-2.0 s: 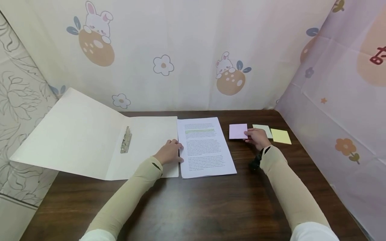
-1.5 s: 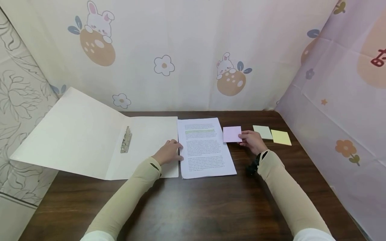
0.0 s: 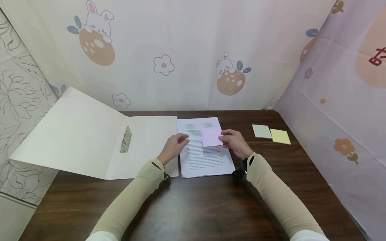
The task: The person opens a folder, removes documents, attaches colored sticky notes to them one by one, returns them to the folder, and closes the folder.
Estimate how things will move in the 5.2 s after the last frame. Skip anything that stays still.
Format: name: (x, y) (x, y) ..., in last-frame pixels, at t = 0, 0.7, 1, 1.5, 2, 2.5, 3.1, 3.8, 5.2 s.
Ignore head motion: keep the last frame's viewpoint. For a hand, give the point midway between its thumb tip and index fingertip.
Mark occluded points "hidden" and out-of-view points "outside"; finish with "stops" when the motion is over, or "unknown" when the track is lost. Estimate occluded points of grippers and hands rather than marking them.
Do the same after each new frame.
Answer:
purple sticky note pad: (212, 137) (202, 140) (199, 141) (198, 146) (197, 147) (198, 149) (197, 155) (187, 153) (154, 170)
single purple sticky note: hidden hidden hidden hidden hidden (199, 144) (200, 144) (215, 128) (209, 134)
left hand: (194, 139) (197, 136) (198, 138) (199, 142) (198, 142) (200, 141) (200, 149) (190, 150) (159, 164)
right hand: (226, 135) (216, 139) (213, 140) (204, 147) (201, 152) (207, 143) (208, 145) (219, 132) (217, 136)

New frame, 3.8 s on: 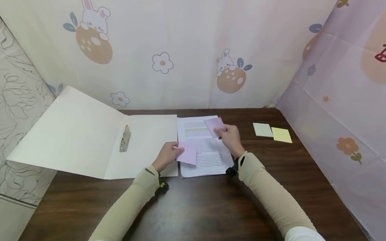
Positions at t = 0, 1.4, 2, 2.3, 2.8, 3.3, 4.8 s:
purple sticky note pad: (187, 153) (154, 169) (135, 186) (126, 188) (119, 189) (118, 189) hidden
single purple sticky note: (215, 127) (208, 133) (209, 135) (208, 136) (208, 136) (208, 136) (202, 135)
left hand: (189, 150) (158, 163) (143, 178) (132, 181) (124, 181) (124, 178) (166, 150)
right hand: (219, 131) (217, 135) (217, 137) (217, 137) (217, 137) (217, 138) (211, 137)

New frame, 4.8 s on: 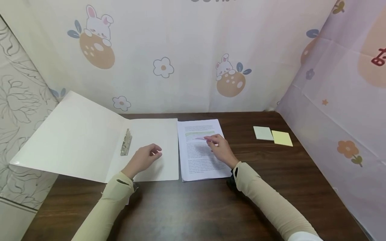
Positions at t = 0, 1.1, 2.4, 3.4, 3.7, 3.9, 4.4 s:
single purple sticky note: (202, 139) (193, 141) stops
left hand: (166, 153) (194, 142) (193, 145) (193, 145) (194, 143) stops
right hand: (212, 140) (203, 145) (199, 147) (199, 149) (198, 148) (196, 144) (200, 140)

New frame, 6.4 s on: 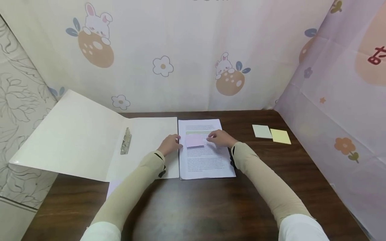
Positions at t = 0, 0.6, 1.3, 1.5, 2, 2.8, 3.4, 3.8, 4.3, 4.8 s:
right hand: (214, 139) (241, 133) (257, 136) (256, 137) (256, 137) (264, 138) (266, 135) (268, 135) (267, 135) (265, 138)

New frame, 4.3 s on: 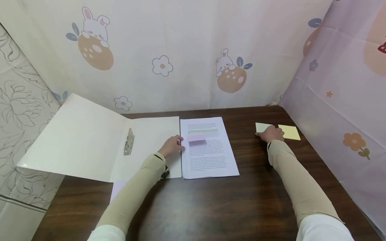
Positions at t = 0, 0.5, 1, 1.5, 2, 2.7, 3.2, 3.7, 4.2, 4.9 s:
green sticky note pad: (264, 129) (259, 131) (248, 131) (242, 130) (238, 130) (229, 134) (225, 137) (219, 138) (211, 141) (206, 143)
left hand: (189, 144) (189, 145) (190, 145) (189, 145) (189, 144) (191, 142) (193, 142) (193, 139) (202, 137) (205, 139)
right hand: (271, 132) (270, 136) (260, 131) (254, 130) (250, 131) (241, 133) (237, 136) (231, 137) (223, 140) (217, 143)

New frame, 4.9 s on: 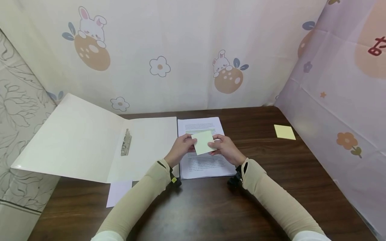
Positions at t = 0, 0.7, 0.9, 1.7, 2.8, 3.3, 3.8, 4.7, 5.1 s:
green sticky note pad: (204, 143) (201, 142) (202, 143) (202, 146) (200, 153) (194, 145) (181, 146) (170, 164) (157, 174)
single green sticky note: hidden hidden hidden hidden (203, 145) (209, 131) (217, 130) (218, 133) (218, 134)
left hand: (202, 139) (203, 139) (204, 140) (204, 139) (205, 146) (197, 141) (184, 143) (174, 158) (163, 166)
right hand: (215, 142) (210, 140) (207, 144) (208, 145) (211, 144) (215, 130) (224, 132) (226, 135) (226, 136)

